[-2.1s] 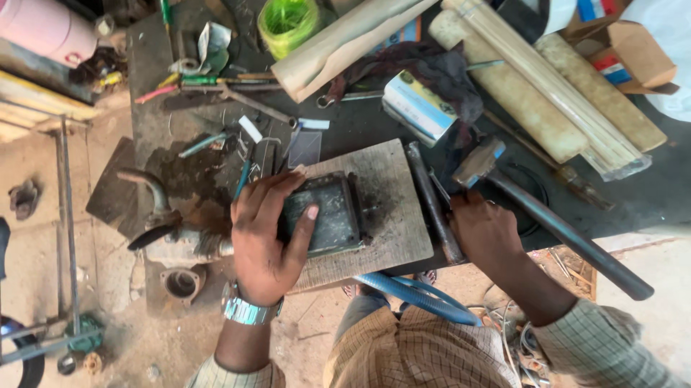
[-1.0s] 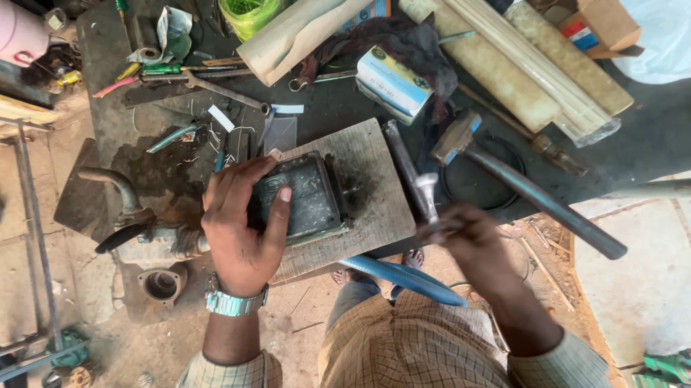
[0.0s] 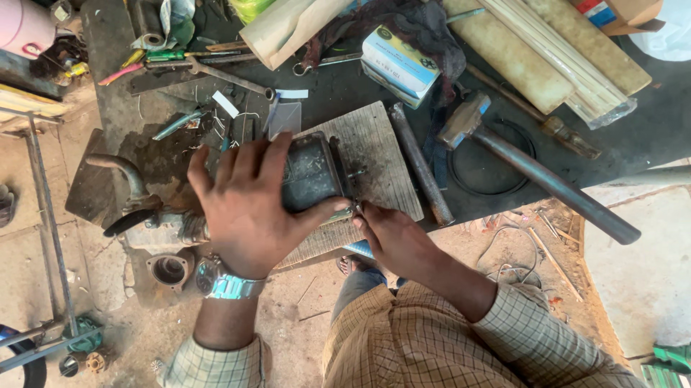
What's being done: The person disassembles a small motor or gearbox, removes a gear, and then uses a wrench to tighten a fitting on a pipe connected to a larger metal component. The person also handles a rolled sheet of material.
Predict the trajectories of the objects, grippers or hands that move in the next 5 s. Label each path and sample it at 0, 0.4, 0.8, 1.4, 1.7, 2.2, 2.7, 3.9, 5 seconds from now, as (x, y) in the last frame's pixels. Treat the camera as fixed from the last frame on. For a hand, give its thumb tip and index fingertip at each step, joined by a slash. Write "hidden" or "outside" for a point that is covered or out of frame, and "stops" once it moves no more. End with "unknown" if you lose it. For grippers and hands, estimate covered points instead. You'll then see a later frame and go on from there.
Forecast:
small steel wrench: (367, 216) (375, 214) (382, 217) (375, 217) (373, 211) (370, 206) (367, 213) (369, 232) (378, 110)
electric motor on wooden base: (309, 178) (309, 178) (309, 178) (309, 178) (309, 178) (309, 178) (309, 178) (284, 187) (309, 176)
left hand: (349, 196)/(285, 135) (359, 192)/(293, 132) (360, 191)/(295, 130) (361, 195)/(295, 134) (360, 198)/(296, 133) (359, 195)/(295, 133) (355, 194)/(294, 133) (340, 182)/(293, 141) (323, 162)/(306, 130)
right hand: (356, 221)/(360, 216) (360, 222)/(361, 224) (381, 241)/(363, 212) (374, 220)/(368, 207) (377, 218)/(373, 206) (372, 213)/(369, 196) (365, 230)/(366, 204) (377, 231)/(371, 243) (364, 115)/(365, 132)

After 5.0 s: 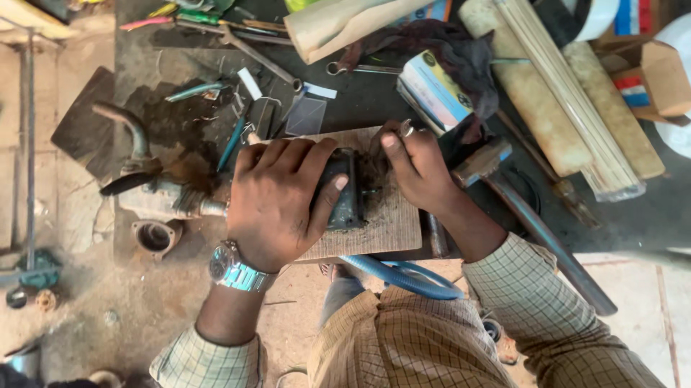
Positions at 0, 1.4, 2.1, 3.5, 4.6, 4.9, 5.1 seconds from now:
small steel wrench: (399, 134) (364, 117) (391, 176) (377, 170) (379, 167) (389, 159) (393, 171)
right hand: (385, 136)/(381, 151) (359, 98)/(368, 136) (372, 172)/(375, 180) (371, 174)/(362, 152) (373, 167)/(366, 144) (375, 160)/(370, 135) (377, 167)/(373, 136)

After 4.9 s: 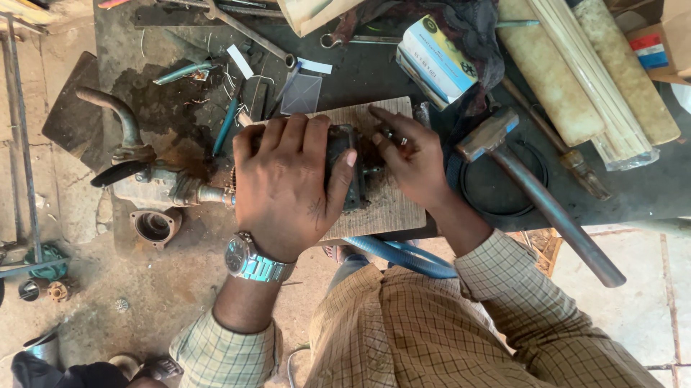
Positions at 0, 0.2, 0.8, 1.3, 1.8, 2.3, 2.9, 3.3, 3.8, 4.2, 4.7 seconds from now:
small steel wrench: (393, 136) (398, 148) (384, 148) (376, 138) (376, 127) (404, 185) (380, 221) (373, 212) (385, 202) hidden hidden
electric motor on wooden base: (328, 170) (327, 170) (329, 171) (330, 169) (334, 168) (326, 177) (322, 174) (322, 172) (328, 177) (292, 193) (292, 193)
left hand: (350, 150)/(320, 126) (349, 150)/(319, 125) (351, 150)/(320, 124) (351, 150)/(321, 125) (351, 153)/(320, 127) (345, 158)/(314, 133) (345, 159)/(314, 139) (347, 160)/(317, 141) (352, 164)/(323, 140) (322, 246)/(304, 249) (283, 269)/(276, 264)
right hand: (378, 137)/(372, 111) (381, 145)/(375, 111) (370, 148)/(357, 118) (370, 136)/(356, 115) (371, 127)/(360, 109) (417, 175)/(423, 153) (389, 231)/(388, 236) (378, 211)/(371, 206) (381, 195)/(376, 182) (436, 187)/(436, 166) (422, 189)/(425, 173)

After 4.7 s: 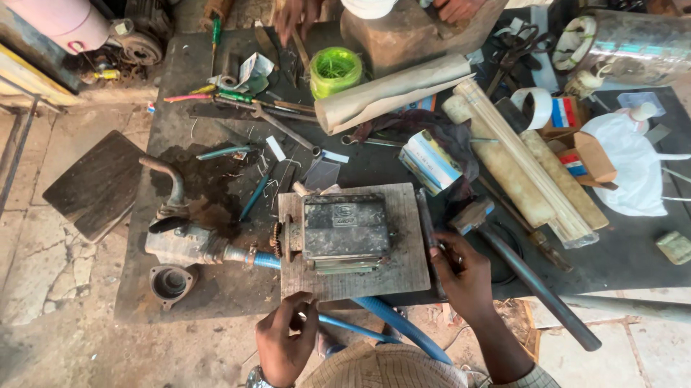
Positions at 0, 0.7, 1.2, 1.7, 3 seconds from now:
electric motor on wooden base: (343, 232) (359, 232) (358, 238) (344, 239) (352, 228)
left hand: (312, 307)/(307, 302) (309, 290)/(291, 279) (304, 287)/(308, 280) (276, 285)/(280, 263) (305, 301)/(288, 269)
right hand: (433, 251)/(435, 239) (415, 265)/(417, 260) (390, 277)/(421, 221) (371, 275)/(401, 208) (372, 259)/(410, 190)

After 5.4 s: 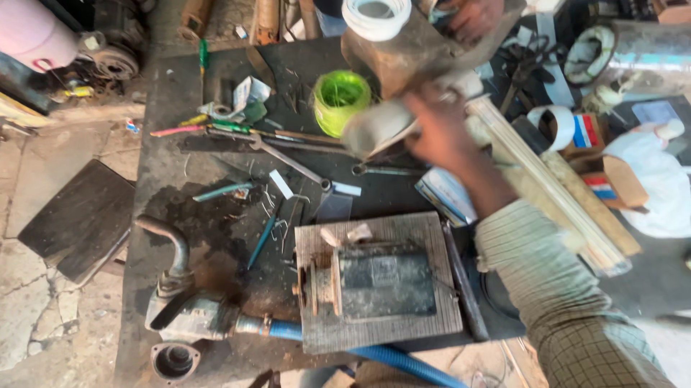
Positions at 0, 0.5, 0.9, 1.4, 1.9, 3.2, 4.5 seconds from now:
rolled beige sheet: (410, 113) (436, 102) outside outside outside outside outside
left hand: (279, 361)/(272, 356) (245, 355)/(228, 341) outside/(178, 376) outside/(104, 342) outside/(26, 378) outside/(39, 379) (160, 363)/(175, 343)
right hand: (406, 136)/(405, 96) (534, 156)/(579, 114) (379, 334)/(402, 299) outside/(132, 386) (121, 372)/(104, 358) outside/(106, 361) outside/(196, 376)

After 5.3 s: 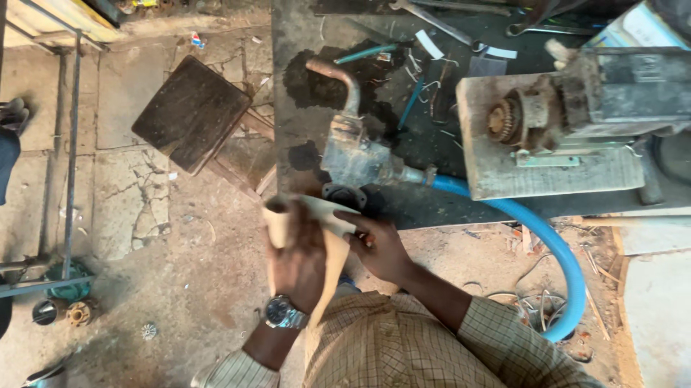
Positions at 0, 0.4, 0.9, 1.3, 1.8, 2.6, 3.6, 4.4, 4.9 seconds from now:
electric motor on wooden base: (588, 110) (588, 110) (588, 110) (588, 110) (586, 120) (603, 132) (631, 89) stops
rolled beige sheet: (313, 253) (304, 254) (268, 254) (264, 258) (265, 249) (260, 242) (256, 252) (248, 261) (260, 261)
round flanged metal housing: (345, 198) (345, 198) (367, 220) (399, 158) (422, 113) hidden hidden hidden hidden
left hand: (310, 238)/(311, 217) (301, 223)/(310, 199) (337, 248)/(329, 206) (328, 246)/(338, 216) (328, 250)/(335, 217) (326, 246)/(337, 217) (322, 255)/(335, 219) (324, 247)/(335, 221) (343, 238)/(339, 207)
right hand: (348, 239)/(339, 213) (350, 232)/(348, 203) (369, 222)/(364, 209) (422, 178)/(424, 162) (423, 134)/(415, 108) (464, 168)/(575, 173) (440, 152)/(452, 137) (437, 162)/(450, 142) (429, 163)/(426, 147)

